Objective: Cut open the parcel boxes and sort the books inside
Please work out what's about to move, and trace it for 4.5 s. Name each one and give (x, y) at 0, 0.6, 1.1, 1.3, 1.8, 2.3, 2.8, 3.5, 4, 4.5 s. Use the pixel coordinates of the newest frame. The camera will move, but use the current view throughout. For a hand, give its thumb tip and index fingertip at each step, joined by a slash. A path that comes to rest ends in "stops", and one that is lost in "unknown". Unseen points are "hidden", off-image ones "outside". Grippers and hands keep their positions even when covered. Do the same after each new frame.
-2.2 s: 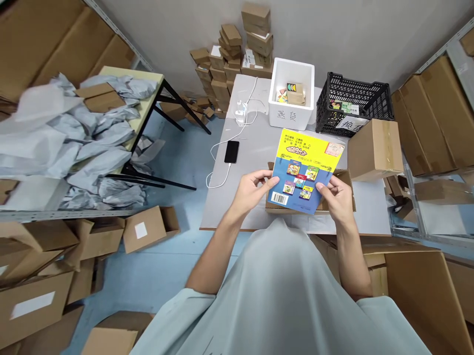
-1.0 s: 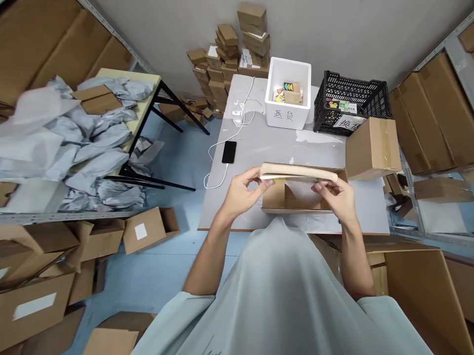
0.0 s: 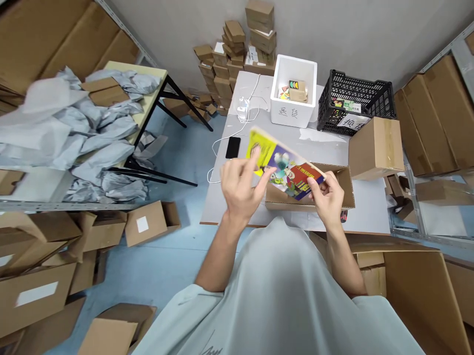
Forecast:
yellow and blue book: (287, 168) (289, 156) (312, 162) (305, 176) (264, 175) (263, 188) (246, 171) (270, 177) (278, 172) (295, 161)
left hand: (276, 173)/(258, 153) (285, 181)/(284, 173) (297, 206)/(297, 190) (270, 194)/(265, 172) (246, 196)/(252, 192) (235, 201)/(238, 180) (231, 192)/(238, 190) (239, 186)/(252, 182) (270, 206)/(279, 185) (282, 154)/(282, 155)
right hand: (308, 177)/(310, 184) (315, 183)/(319, 182) (290, 190)/(293, 184) (306, 197)/(302, 193) (282, 203)/(296, 181) (274, 205)/(273, 198) (255, 196)/(270, 175) (274, 190)/(277, 182) (283, 192)/(279, 177) (321, 184)/(329, 169)

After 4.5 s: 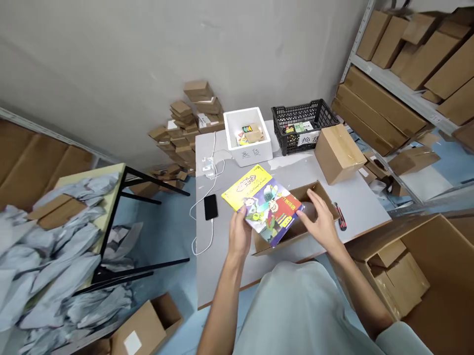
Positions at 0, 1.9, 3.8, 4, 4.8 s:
yellow and blue book: (262, 204) (246, 141) stops
open cardboard box with packing paper: (298, 215) (287, 233) outside outside outside
left hand: (246, 204)/(250, 201) (223, 270)/(236, 260) unknown
right hand: (295, 213)/(298, 194) (316, 221)/(314, 218) unknown

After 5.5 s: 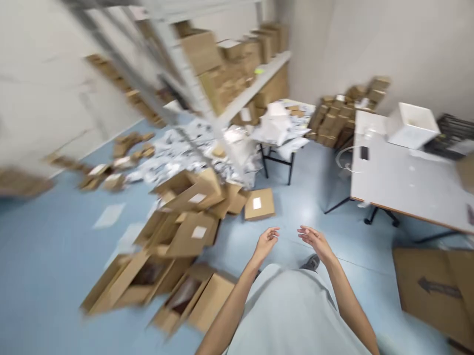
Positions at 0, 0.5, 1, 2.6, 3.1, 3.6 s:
small flat taped parcel: hidden hidden hidden outside (447, 286) outside
left hand: (276, 240)/(278, 231) (408, 219)/(407, 215) (470, 204)/(466, 206) (471, 271)/(467, 273) (438, 277)/(433, 275) outside
right hand: (304, 229)/(299, 228) (451, 226)/(431, 223) outside outside (441, 290)/(437, 294) outside

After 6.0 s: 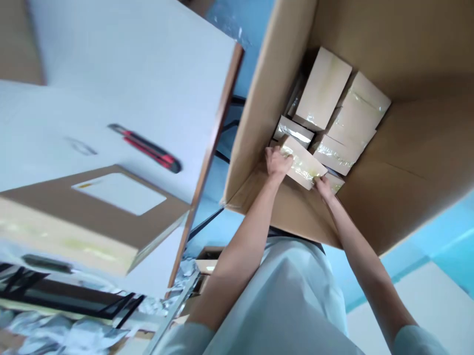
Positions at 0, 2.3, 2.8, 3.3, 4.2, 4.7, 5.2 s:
small flat taped parcel: (302, 163) (84, 218) stops
taped parcel with white label: (335, 155) (343, 162) (16, 200) (29, 162) (22, 109) (17, 73) (17, 73)
wide taped cardboard parcel: (323, 88) (323, 88) (323, 88) (323, 88) (321, 91) (340, 141) hidden
left hand: (289, 156)/(283, 148) (323, 161)/(320, 154) unknown
right hand: (313, 174)/(314, 176) (363, 175)/(362, 176) unknown

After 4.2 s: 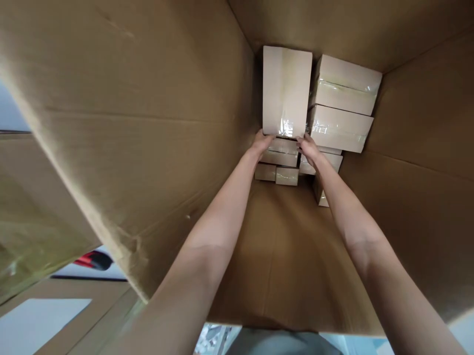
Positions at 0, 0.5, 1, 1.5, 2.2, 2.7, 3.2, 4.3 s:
small flat taped parcel: (59, 320) (59, 320) (59, 320) (59, 320) (59, 320) outside outside outside
wide taped cardboard parcel: (286, 92) (303, 173) hidden hidden outside outside outside outside
left hand: (275, 137)/(271, 130) (276, 178)/(257, 152) unknown
right hand: (293, 136)/(300, 129) (344, 198)/(349, 158) unknown

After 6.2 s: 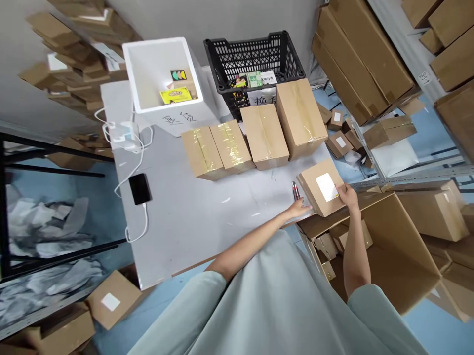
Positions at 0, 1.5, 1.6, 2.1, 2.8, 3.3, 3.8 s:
long taped cardboard parcel: (301, 116) (301, 116) (301, 116) (301, 116) (309, 154) (287, 174) (231, 210)
taped parcel with white label: (323, 187) (163, 170) (161, 165) (164, 157) stops
right hand: (337, 187)/(341, 186) (206, 209)/(211, 207) (230, 212)/(235, 212) (300, 152)/(327, 140) (317, 183)/(323, 172) (326, 167)/(324, 164) unknown

